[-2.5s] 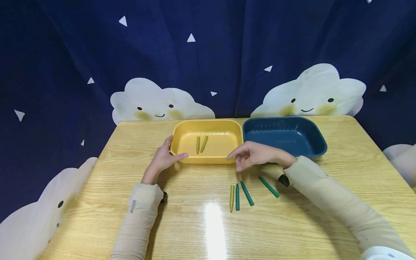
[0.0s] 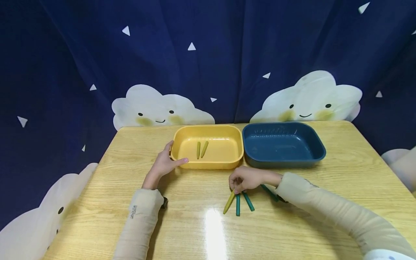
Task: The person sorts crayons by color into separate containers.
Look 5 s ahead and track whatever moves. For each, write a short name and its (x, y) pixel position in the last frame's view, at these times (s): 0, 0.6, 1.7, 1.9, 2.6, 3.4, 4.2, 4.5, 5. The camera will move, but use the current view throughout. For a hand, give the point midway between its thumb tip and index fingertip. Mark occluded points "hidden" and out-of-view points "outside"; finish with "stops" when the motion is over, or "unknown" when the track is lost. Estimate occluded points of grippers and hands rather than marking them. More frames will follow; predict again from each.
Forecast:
yellow crayon: (229, 201) (230, 198) (229, 173) (228, 167) (225, 150) (220, 136) (212, 126) (211, 121) (204, 119)
right hand: (236, 192) (235, 187) (237, 163) (236, 157) (234, 142) (229, 129) (223, 120) (220, 116) (213, 113)

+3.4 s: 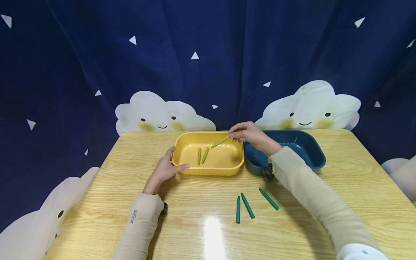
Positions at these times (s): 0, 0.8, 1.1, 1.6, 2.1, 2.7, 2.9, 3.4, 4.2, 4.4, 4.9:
yellow crayon: (221, 142) (214, 132) (213, 127) (206, 124) (197, 127) (192, 132) (192, 134) (191, 143) (194, 150) stops
right hand: (230, 135) (224, 126) (221, 122) (215, 119) (206, 120) (201, 126) (200, 128) (198, 136) (200, 140) (201, 139) (201, 134)

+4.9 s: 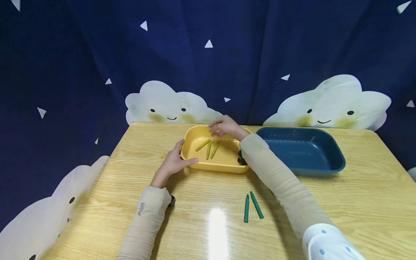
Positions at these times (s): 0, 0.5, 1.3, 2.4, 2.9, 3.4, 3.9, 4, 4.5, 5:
left hand: (192, 149) (192, 149) (192, 149) (193, 149) (193, 149) (187, 147) (198, 155) (201, 157) (207, 162) (214, 165)
right hand: (211, 128) (211, 123) (223, 126) (269, 136) (293, 142) (313, 149) (328, 157) (332, 158) (339, 159) (339, 157)

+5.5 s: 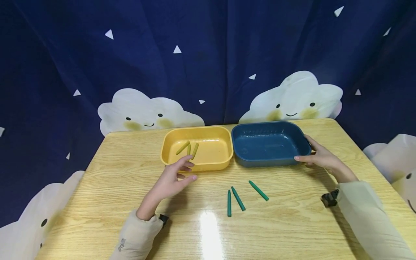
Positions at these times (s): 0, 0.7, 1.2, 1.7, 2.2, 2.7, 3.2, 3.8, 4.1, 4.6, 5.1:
green crayon: (229, 203) (229, 203) (229, 203) (229, 203) (228, 207) (228, 207) (228, 210) (237, 199) (241, 190) (249, 171) (256, 153)
left hand: (198, 166) (223, 178) (230, 189) (232, 195) (230, 199) (229, 201) (224, 204) (230, 195) (233, 187) (240, 168) (247, 153)

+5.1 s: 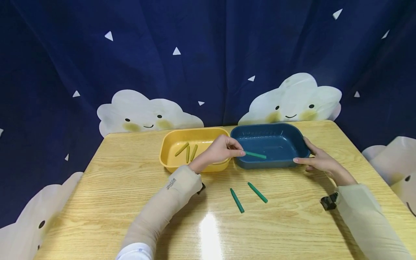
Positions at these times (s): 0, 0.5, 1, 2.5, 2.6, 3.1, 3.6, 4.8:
green crayon: (255, 155) (259, 143) (261, 131) (278, 118) (280, 117) (277, 125) (274, 137) (267, 145)
left hand: (246, 154) (251, 141) (253, 130) (273, 116) (274, 116) (274, 119) (271, 129) (284, 129)

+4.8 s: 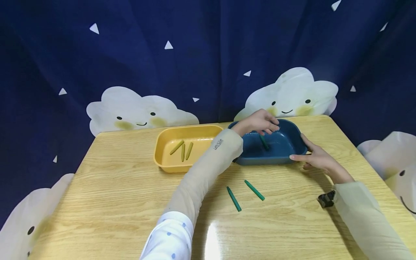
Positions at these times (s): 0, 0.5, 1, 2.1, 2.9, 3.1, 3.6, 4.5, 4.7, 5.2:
left hand: (281, 126) (275, 128) (268, 138) (246, 165) (235, 193) (234, 195) (231, 198) (230, 197) (231, 196) (232, 191)

